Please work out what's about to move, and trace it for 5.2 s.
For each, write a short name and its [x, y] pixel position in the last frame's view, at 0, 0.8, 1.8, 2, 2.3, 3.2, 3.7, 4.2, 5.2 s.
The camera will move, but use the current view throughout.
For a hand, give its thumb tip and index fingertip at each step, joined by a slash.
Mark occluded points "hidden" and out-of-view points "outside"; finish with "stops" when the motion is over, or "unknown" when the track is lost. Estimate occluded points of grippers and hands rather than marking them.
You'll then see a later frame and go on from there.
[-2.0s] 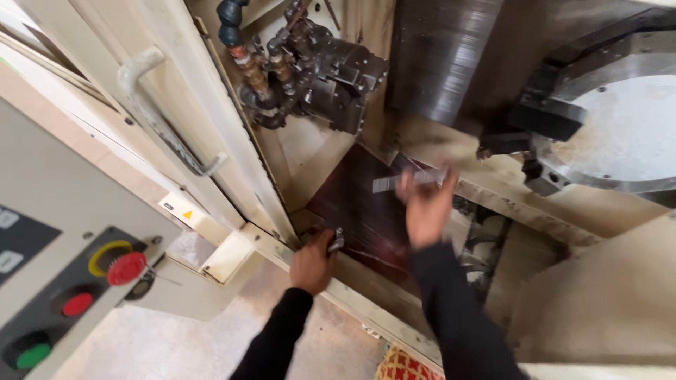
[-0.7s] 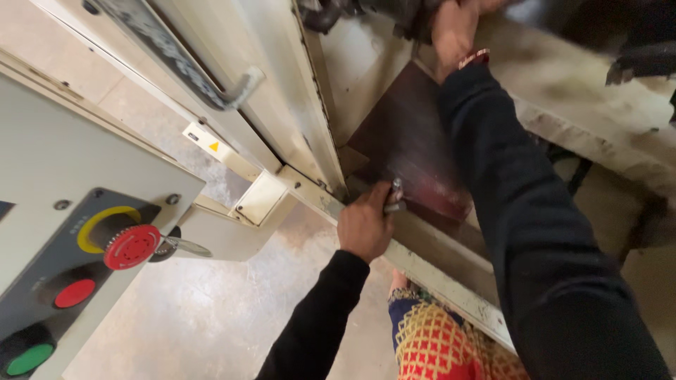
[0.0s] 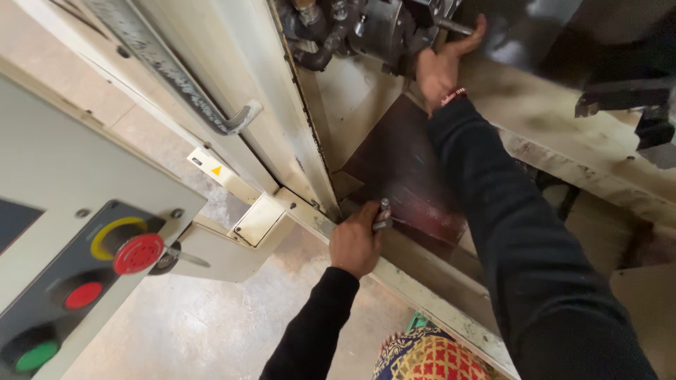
short steel rod: [382, 214] [378, 216] outside outside outside outside outside outside outside
left hand: [381, 226]/[379, 205] [378, 223]/[377, 206] outside outside outside outside outside outside outside
right hand: [424, 42]/[493, 1] [428, 159]/[442, 147] outside outside outside outside outside outside outside

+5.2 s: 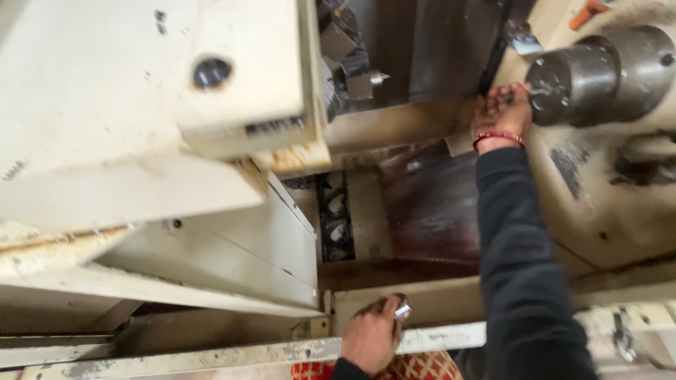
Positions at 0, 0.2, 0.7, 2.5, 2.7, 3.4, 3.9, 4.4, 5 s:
cream sliding machine door with windows and handle: hidden hidden hidden [467, 258] [458, 257] [419, 254] [390, 252] [395, 241] [391, 245]
short steel rod: [401, 309] [403, 309] [408, 310] hidden outside outside outside outside [112, 370]
short steel rod: [401, 315] [403, 314] [409, 316] hidden outside outside outside outside [119, 362]
left hand: [398, 322]/[394, 299] [399, 320]/[397, 302] [404, 320]/[400, 302] [205, 355]/[211, 349] outside outside outside outside [152, 355]/[165, 329]
right hand: [523, 76]/[515, 84] [470, 75]/[457, 74] [408, 70]/[401, 68] [455, 232]/[469, 228] unknown

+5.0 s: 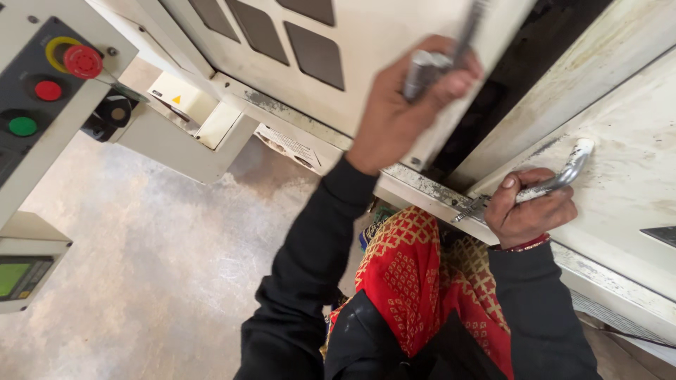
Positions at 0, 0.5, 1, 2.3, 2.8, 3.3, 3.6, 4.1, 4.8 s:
cream sliding machine door with windows and handle: [349, 63] [370, 65] [389, 22] hidden hidden hidden hidden hidden hidden
cream sliding machine door with windows and handle: [597, 169] [646, 174] [663, 179] [635, 175] stops
short steel rod: [435, 72] [503, 136] [436, 152] outside outside outside outside outside outside
short steel rod: [417, 76] [485, 139] [427, 152] [462, 375] [439, 286] stops
left hand: [462, 84]/[471, 73] [543, 152]/[552, 127] [464, 158]/[478, 140] [484, 371]/[495, 374] [450, 272]/[463, 280] stops
right hand: [516, 176]/[550, 170] [502, 179]/[545, 164] [477, 203]/[507, 186] outside outside outside outside outside outside

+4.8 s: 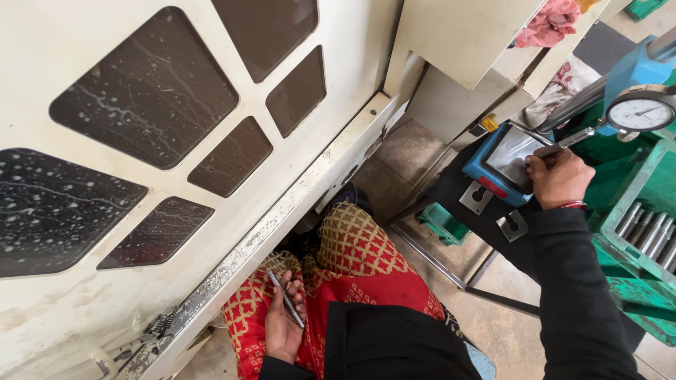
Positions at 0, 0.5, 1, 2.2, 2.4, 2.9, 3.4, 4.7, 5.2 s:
short steel rod: [562, 145] [562, 142] [548, 168] [556, 147] [557, 146] [531, 161] [503, 208] [548, 162] [555, 149]
right hand: [531, 157]/[536, 163] [530, 157]/[536, 159] [520, 178]/[525, 178] [526, 160]/[531, 161] [525, 158]/[530, 162] [516, 162]/[518, 165] [501, 208]/[506, 199] [516, 172]/[526, 172] [523, 161]/[533, 159]

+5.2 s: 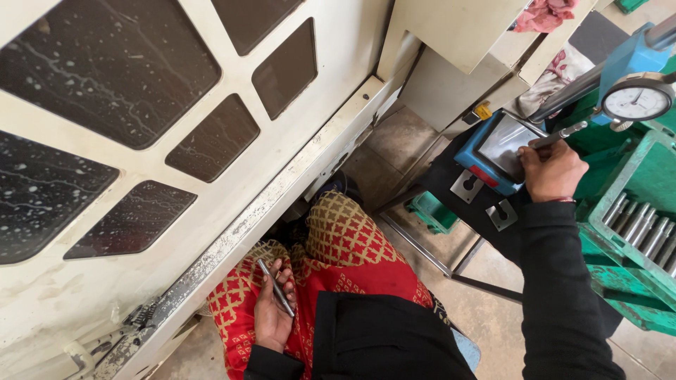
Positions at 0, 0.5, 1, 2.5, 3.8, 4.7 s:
short steel rod: [555, 137] [557, 134] [557, 134] [555, 138] [540, 160] [552, 137]
right hand: [522, 149]/[533, 147] [525, 146]/[531, 146] [524, 147]/[530, 148] [522, 151]/[527, 153] [508, 170]/[516, 168] [519, 149]/[526, 150]

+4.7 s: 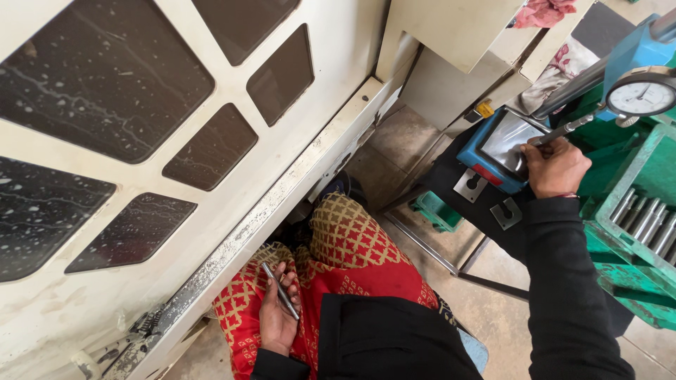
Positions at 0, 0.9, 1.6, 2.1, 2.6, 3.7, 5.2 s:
short steel rod: [559, 132] [558, 130] [317, 285] [292, 292] stops
short steel rod: [281, 290] [280, 290] [311, 293] [427, 193] [544, 148] [560, 132] [466, 191]
left hand: [269, 278]/[282, 265] [269, 279]/[281, 266] [310, 276]/[322, 258] [288, 278]/[293, 263] [291, 276]/[298, 264] [290, 276]/[297, 265] [286, 278]/[295, 270]
right hand: [525, 145]/[532, 146] [523, 142]/[541, 132] [325, 297]/[322, 286] [424, 192]/[415, 194] [524, 157]/[530, 152] [529, 149]/[537, 147] [446, 204]/[472, 185]

